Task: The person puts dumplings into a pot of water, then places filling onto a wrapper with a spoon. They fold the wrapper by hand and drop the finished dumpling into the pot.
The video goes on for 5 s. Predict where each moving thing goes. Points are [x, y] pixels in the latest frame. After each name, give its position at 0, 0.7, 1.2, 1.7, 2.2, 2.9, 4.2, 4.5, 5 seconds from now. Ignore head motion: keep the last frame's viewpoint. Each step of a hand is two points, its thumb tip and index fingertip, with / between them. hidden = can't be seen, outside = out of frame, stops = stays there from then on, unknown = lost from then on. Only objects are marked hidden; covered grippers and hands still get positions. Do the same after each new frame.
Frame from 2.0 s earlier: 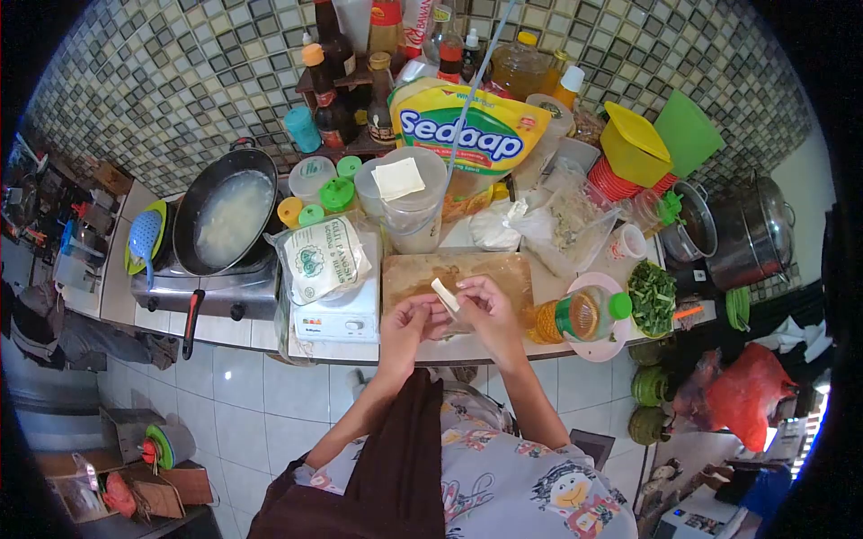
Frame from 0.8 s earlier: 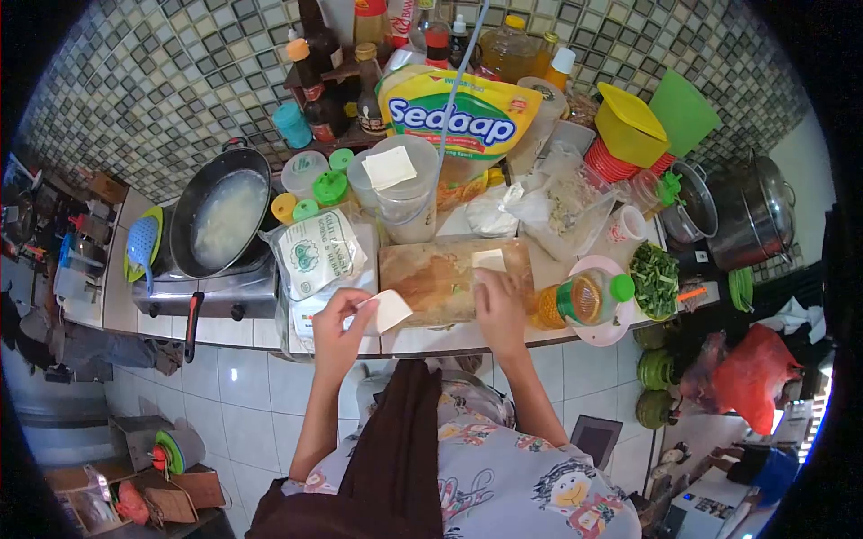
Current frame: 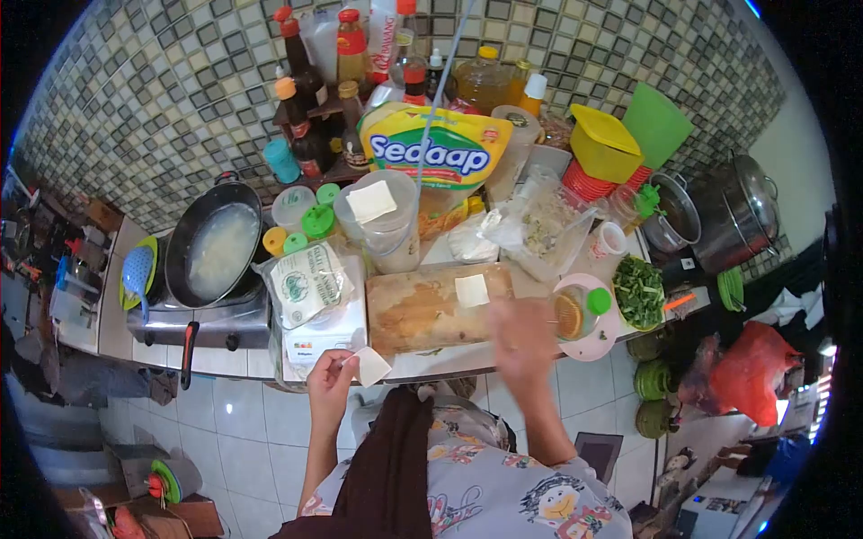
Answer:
clear plastic container of filling: [546, 226] [546, 226] [555, 227] [620, 180] [390, 344] [382, 366] [417, 335] [428, 346] [431, 344]
metal spoon: hidden hidden hidden [652, 168] [412, 305] [398, 327] [439, 346] [415, 347] [454, 329]
square dumpling wrapper: [371, 365] [423, 319] [423, 314] [420, 318] hidden hidden hidden hidden hidden
left hand: [353, 359]/[353, 356] [411, 313]/[409, 308] [416, 333]/[410, 307] [385, 346]/[376, 321] [320, 392]/[328, 362] [329, 347]/[332, 365] [356, 331]/[354, 346] [363, 333]/[361, 346] [366, 326]/[362, 341]
right hand: [501, 317]/[500, 304] [587, 237]/[594, 231] [586, 241]/[604, 219] [672, 220]/[688, 185] [469, 345]/[477, 295] [447, 373]/[451, 345] [483, 372]/[464, 351] [466, 379]/[442, 352] [510, 354]/[483, 332]

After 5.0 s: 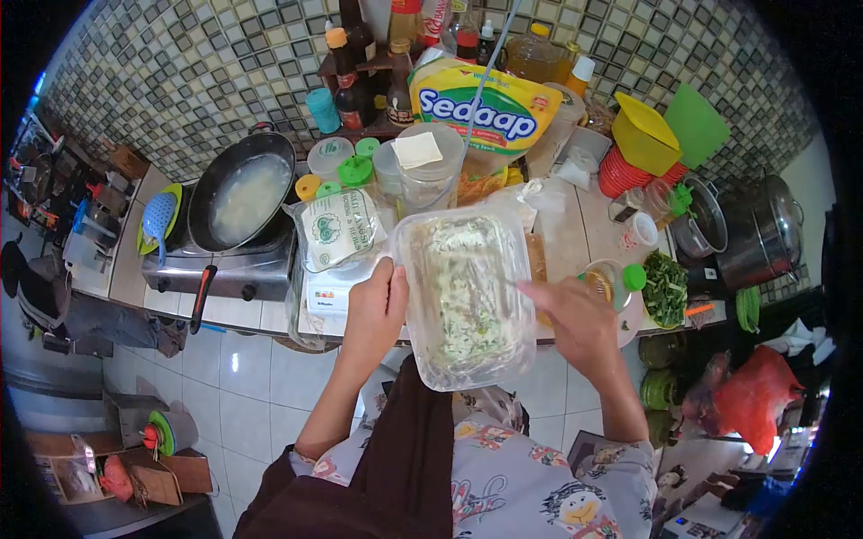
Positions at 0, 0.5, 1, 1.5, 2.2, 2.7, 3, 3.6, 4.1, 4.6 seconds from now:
metal spoon: [496, 279] [509, 281] [500, 316] [491, 338] [505, 307] [486, 333] [494, 347] [487, 320] [479, 355] [487, 364]
right hand: [549, 314]/[526, 283] [553, 322]/[538, 292] [543, 354]/[525, 331] [541, 372]/[521, 350] [534, 336]/[530, 322] [516, 335]/[508, 322] [536, 385]/[520, 355] [515, 358]/[505, 325] [515, 395]/[497, 374] [526, 399]/[505, 377]

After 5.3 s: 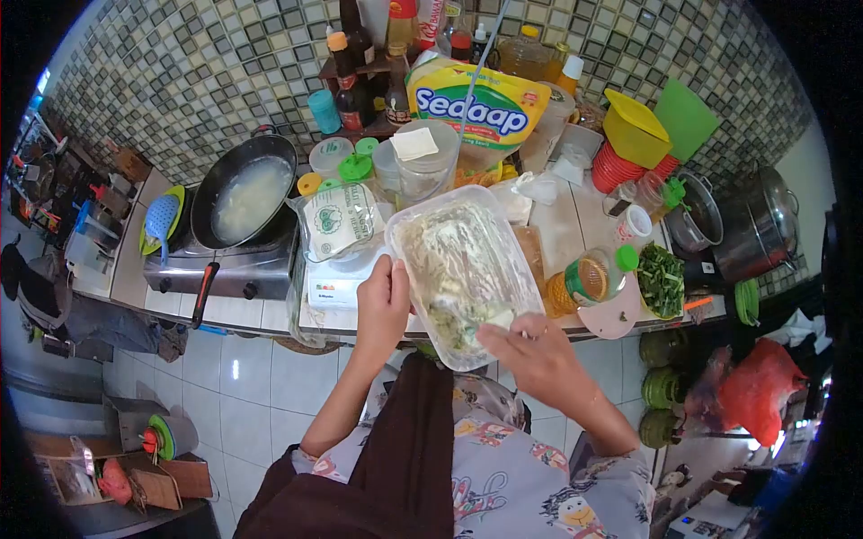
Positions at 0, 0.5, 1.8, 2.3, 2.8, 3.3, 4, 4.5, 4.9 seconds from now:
clear plastic container of filling: [464, 276] [483, 295] [480, 288] [474, 272] [473, 264] [468, 256] [480, 259] [581, 147] [611, 157]
metal spoon: [465, 323] [505, 262] [505, 257] [526, 300] [506, 290] [521, 280] [500, 304] [626, 241] [628, 204]
left hand: [402, 264]/[404, 281] [427, 272]/[424, 286] [422, 268]/[417, 281] [410, 259]/[408, 279] [413, 260]/[412, 276] [411, 260]/[414, 272] [425, 258]/[434, 267] [526, 113]/[520, 139] [592, 134]/[582, 143]
right hand: [510, 355]/[490, 333] [550, 289]/[530, 268] [555, 287]/[538, 265] [564, 338]/[547, 304] [543, 338]/[522, 302] [545, 317]/[537, 273] [526, 346]/[519, 308] [646, 264]/[663, 232] [652, 210]/[648, 203]

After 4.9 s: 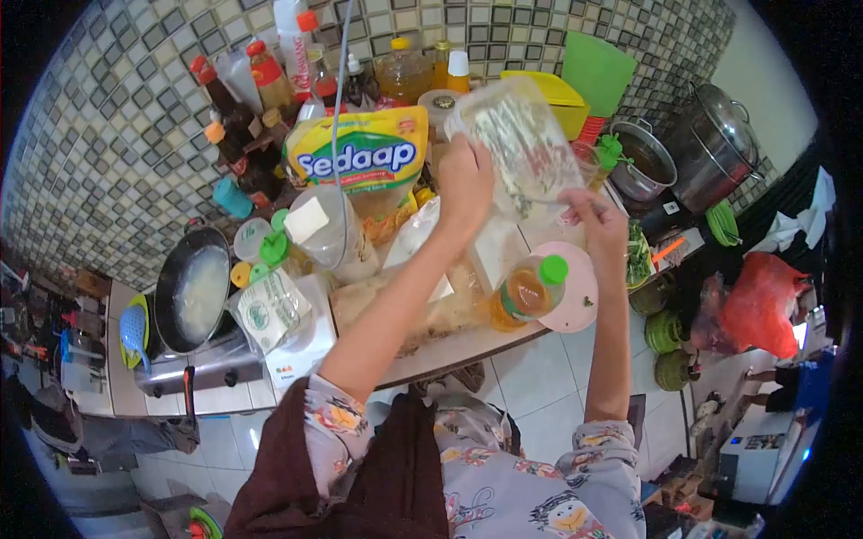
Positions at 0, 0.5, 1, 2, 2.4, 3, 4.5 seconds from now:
clear plastic container of filling: [516, 151] [509, 191] stops
metal spoon: [545, 202] [538, 212] [551, 198] [561, 197] [575, 185] [432, 305] [460, 325]
square dumpling wrapper: [385, 320] [385, 320] [385, 320] [391, 318] [391, 312] [387, 320] [407, 322]
left hand: [479, 142]/[473, 154] [481, 187]/[464, 183] [482, 269]/[492, 261] [379, 326]/[368, 298] [380, 305]/[373, 303] [350, 326]/[356, 319] [366, 336]/[378, 321]
right hand: [573, 199]/[568, 192] [544, 212]/[538, 203] [579, 192]/[571, 186] [610, 201]/[607, 201] [623, 203]/[619, 201] [526, 267]/[491, 244] [542, 304]/[516, 269]

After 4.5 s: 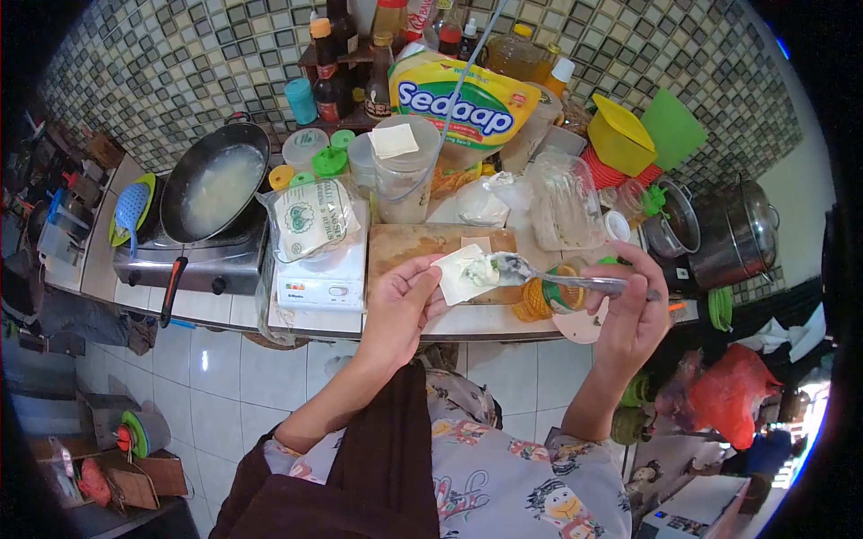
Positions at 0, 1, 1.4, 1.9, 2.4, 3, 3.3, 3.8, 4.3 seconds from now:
metal spoon: [560, 278] [568, 274] [550, 293] [531, 295] [549, 282] [550, 284] [557, 284] [539, 293] [565, 287]
square dumpling wrapper: [464, 274] [458, 268] [470, 272] [473, 264] [478, 256] [486, 259] [484, 260] [475, 266] [488, 270]
left hand: [434, 270]/[447, 260] [433, 275]/[445, 264] [438, 274]/[453, 265] [440, 265]/[458, 257] [443, 260]/[461, 255] [456, 261]/[470, 254] [450, 260]/[467, 253] [449, 267]/[463, 260] [456, 271]/[473, 261]
right hand: [644, 276]/[619, 246] [661, 280]/[635, 244] [641, 348]/[616, 295] [606, 377]/[592, 336] [613, 371]/[607, 333] [629, 350]/[614, 310] [640, 360]/[629, 317] [591, 388]/[592, 349] [645, 366]/[636, 321]

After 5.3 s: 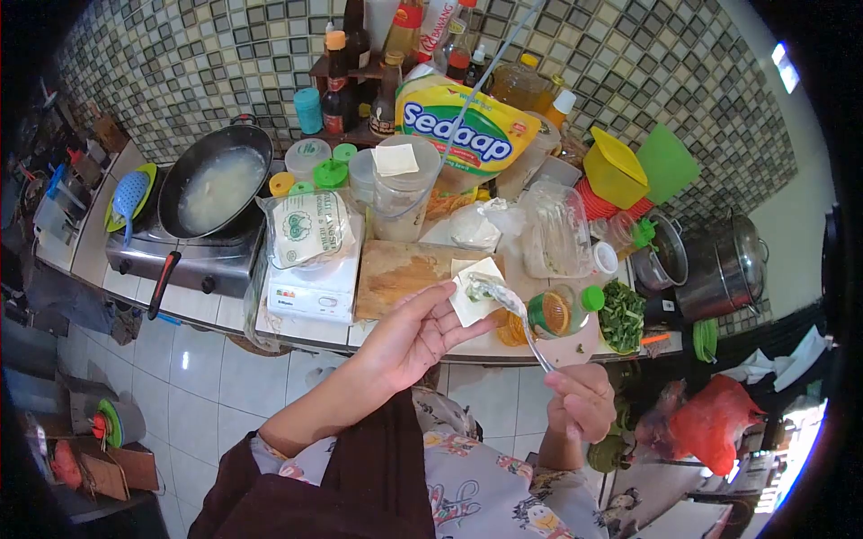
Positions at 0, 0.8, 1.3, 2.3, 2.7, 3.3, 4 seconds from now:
metal spoon: [527, 331] [552, 310] [555, 303] [579, 265] [614, 239] [488, 303] [476, 316]
square dumpling wrapper: [477, 292] [474, 285] [468, 300] [419, 292] [393, 292] [400, 294] [412, 281]
left hand: [447, 284]/[472, 282] [442, 269]/[467, 272] [443, 278]/[462, 280] [396, 267]/[424, 274] [364, 267]/[400, 268] [364, 272]/[412, 265] [389, 310]/[420, 259]
right hand: [561, 437]/[572, 401] [629, 382]/[623, 346] [645, 322]/[622, 299] [595, 265]/[602, 258] [644, 256]/[640, 246] [596, 358]/[567, 331] [537, 393]/[532, 374]

